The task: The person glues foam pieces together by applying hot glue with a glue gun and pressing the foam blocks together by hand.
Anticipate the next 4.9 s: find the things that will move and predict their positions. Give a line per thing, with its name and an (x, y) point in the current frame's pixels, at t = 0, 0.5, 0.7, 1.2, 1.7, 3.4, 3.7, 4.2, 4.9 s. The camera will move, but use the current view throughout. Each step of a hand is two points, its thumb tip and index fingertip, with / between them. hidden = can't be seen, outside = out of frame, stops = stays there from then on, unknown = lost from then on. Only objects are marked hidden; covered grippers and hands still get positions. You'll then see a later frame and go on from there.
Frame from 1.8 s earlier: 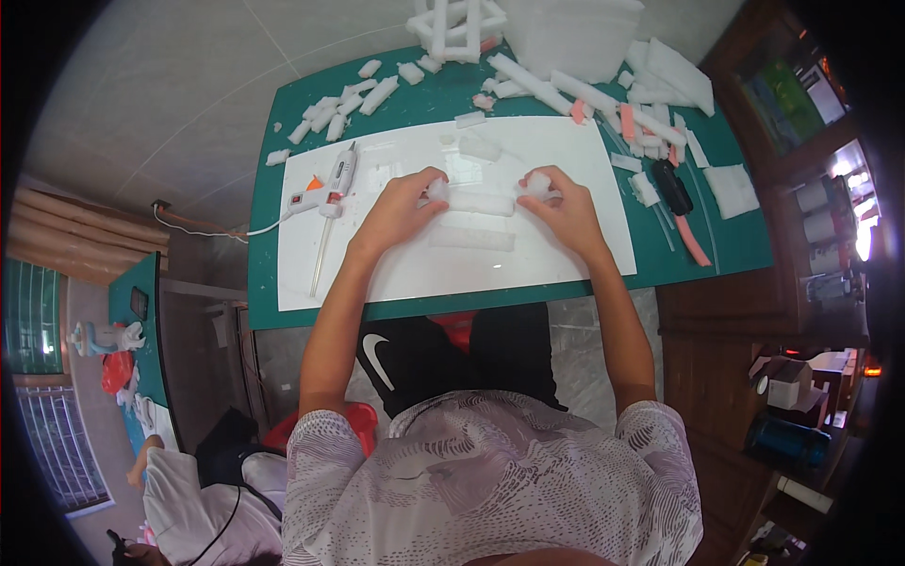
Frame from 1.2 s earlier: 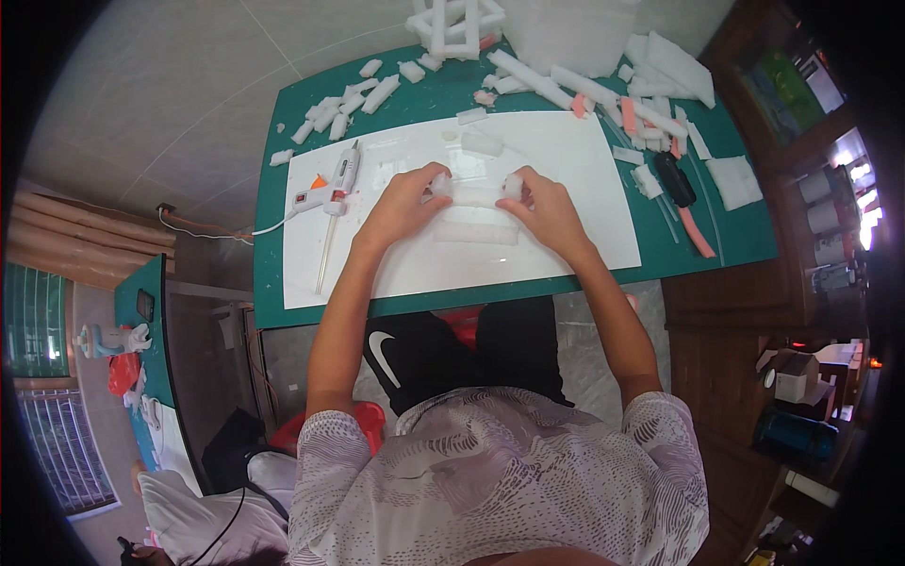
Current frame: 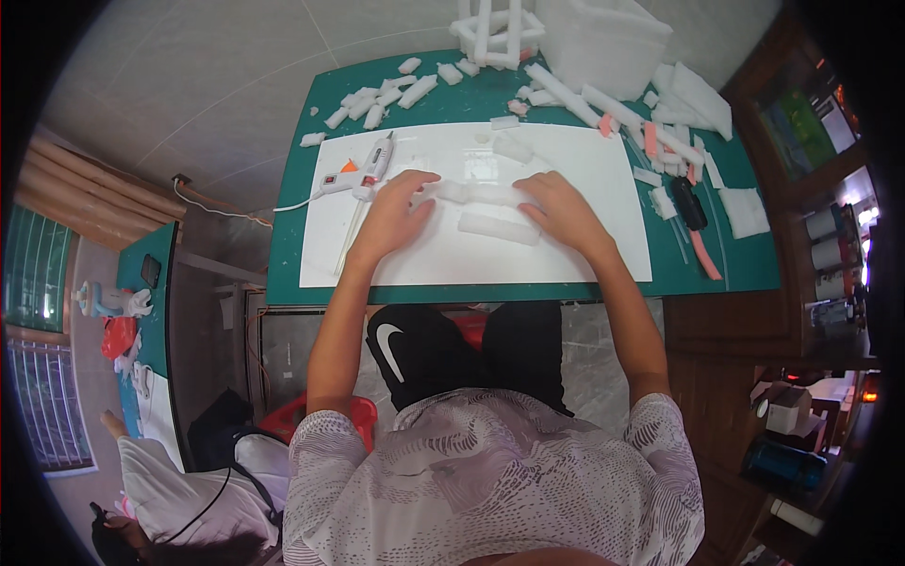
white hot glue gun: (369, 170) (369, 170) (370, 169) (362, 167) (358, 121) (392, 169) (392, 169) (391, 174) (382, 162)
long white foam strip: (501, 195) (490, 143) (492, 140) (444, 158) (477, 156) (479, 181) (480, 181) (478, 181) (497, 188)
short white foam block: (450, 191) (446, 154) stops
left hand: (429, 206)/(435, 181) (334, 196)/(352, 167) (338, 195)/(359, 163) (334, 187)/(350, 156) (357, 155)/(360, 147) (381, 199)/(386, 195) (383, 197)/(386, 191) (383, 201)/(388, 192) (376, 193)/(388, 188)
right hand: (525, 208)/(520, 186) (520, 161)/(516, 136) (516, 158)/(514, 133) (463, 168)/(455, 166) (494, 164)/(492, 146) (506, 196)/(499, 175) (505, 194)/(499, 175) (506, 194)/(500, 174) (515, 180)/(492, 164)

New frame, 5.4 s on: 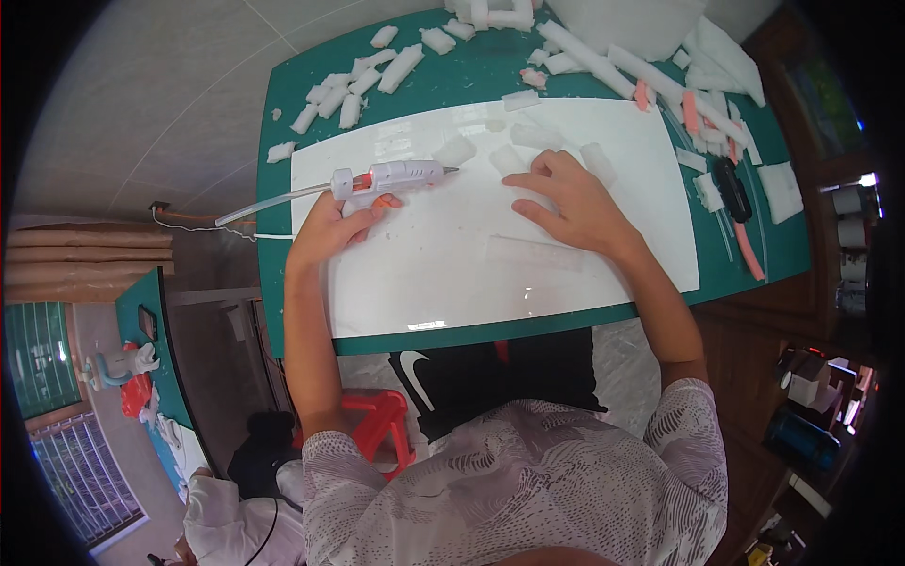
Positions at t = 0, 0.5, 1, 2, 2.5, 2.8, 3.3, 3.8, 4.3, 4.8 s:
white hot glue gun: (380, 178) (385, 185) (389, 186) (393, 196) (376, 191) (381, 201) (372, 240) stops
long white foam strip: (518, 175) (508, 188) stops
short white foam block: (454, 151) (454, 151) (454, 151) (454, 151) (454, 151) (454, 151) (454, 151) (451, 151) (451, 183) (464, 179)
left hand: (378, 211)/(391, 201) (385, 215)/(396, 208) (388, 215)/(389, 215) (388, 226)/(393, 213) (372, 216)/(375, 197) (348, 233)/(354, 200) (432, 160)/(435, 134) (434, 154)/(447, 141) (446, 196)/(446, 165) (455, 194)/(461, 168)
right hand: (525, 207)/(512, 184) (534, 204)/(504, 160) (533, 205)/(504, 163) (531, 203)/(506, 168) (531, 201)/(506, 168) (528, 203)/(504, 170) (526, 198)/(502, 163) (523, 197)/(500, 160) stops

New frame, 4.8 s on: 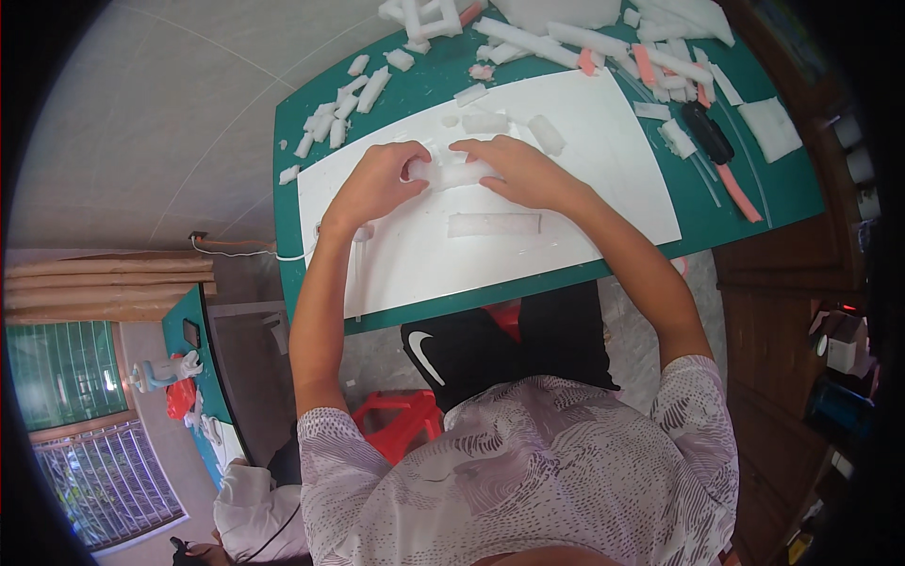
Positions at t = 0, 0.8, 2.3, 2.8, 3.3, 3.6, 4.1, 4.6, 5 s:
short white foam block: (423, 171) (437, 170) hidden hidden hidden hidden hidden (441, 166) (429, 172)
short white foam block: (546, 134) (546, 134) (534, 121) (533, 126) (516, 135) (512, 140) (511, 141) (506, 140) (505, 146)
left hand: (423, 186)/(426, 163) (426, 183)/(430, 167) (437, 175)/(441, 150) (435, 175)/(440, 151) (437, 175)/(440, 151) (437, 175)/(439, 152) (437, 176)/(439, 152) (446, 177)/(444, 151) (440, 183)/(432, 161)
right hand: (488, 180)/(455, 147) (488, 174)/(463, 144) (539, 108)/(525, 93) (543, 100)/(528, 105) (520, 138)/(509, 117) (514, 145)/(499, 125) (514, 148)/(496, 130) (506, 151)/(499, 123) (506, 155)/(504, 132)

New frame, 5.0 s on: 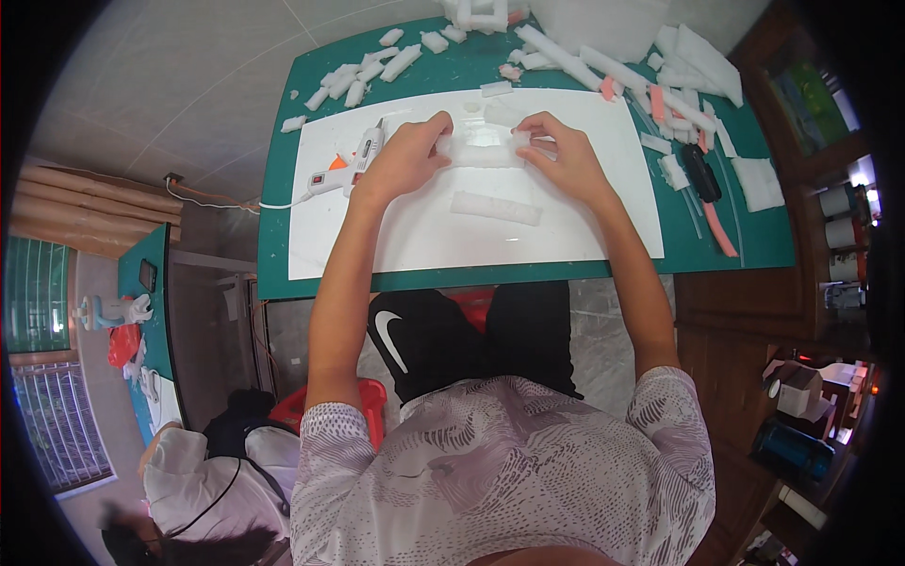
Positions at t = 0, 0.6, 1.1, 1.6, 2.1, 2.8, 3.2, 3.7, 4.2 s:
left hand: (449, 161)/(448, 138) (451, 162)/(448, 139) (450, 159)/(449, 138) (449, 159)/(450, 135) (438, 164)/(445, 125) (417, 163)/(417, 145) (444, 162)/(447, 136) (445, 156)/(441, 125) (430, 155)/(424, 127)

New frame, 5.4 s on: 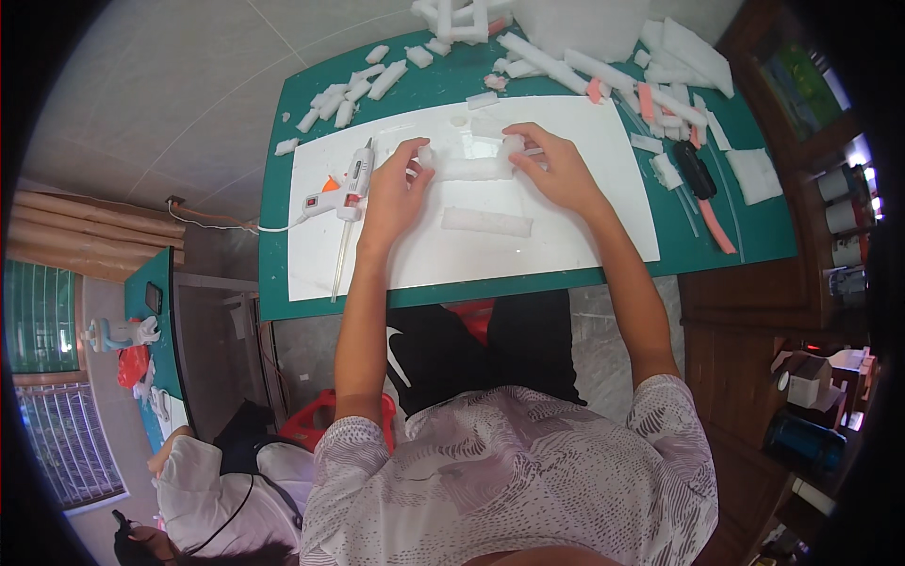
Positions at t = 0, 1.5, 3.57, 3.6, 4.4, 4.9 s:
right hand: (512, 156)/(507, 134) (512, 162)/(521, 147) (519, 160)/(524, 147) (519, 160)/(524, 147) (512, 164)/(527, 153) (515, 166)/(531, 155)

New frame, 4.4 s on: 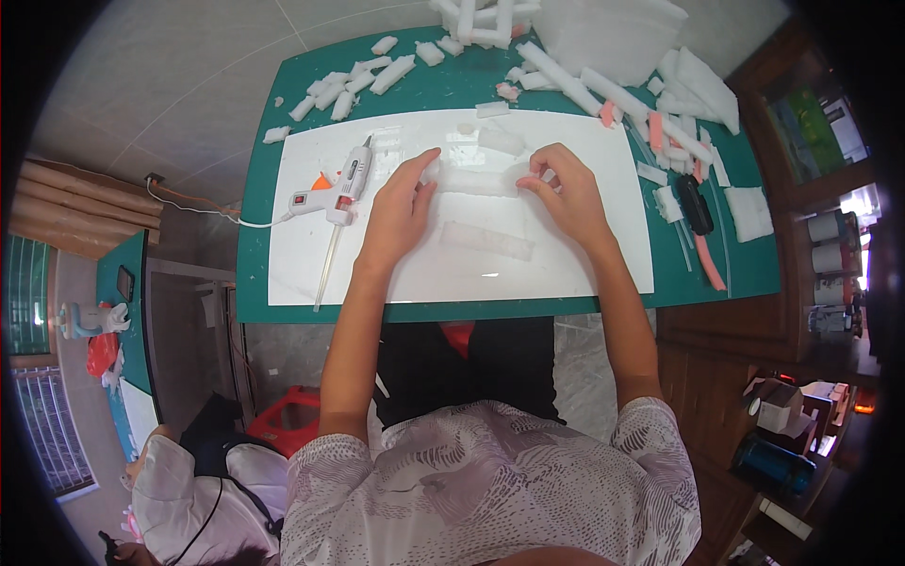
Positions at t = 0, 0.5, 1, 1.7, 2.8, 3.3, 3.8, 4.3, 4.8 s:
long white foam strip: (478, 183) (478, 182) (478, 183) (478, 183) (477, 184) (478, 184) (477, 185) (476, 185) (457, 174)
right hand: (519, 182)/(535, 172) (521, 184)/(539, 174) (518, 182)/(536, 171) (521, 177)/(527, 162) (524, 177)/(522, 159) (530, 177)/(525, 160) (521, 181)/(521, 167) (521, 174)/(509, 152) (489, 177)/(432, 166)

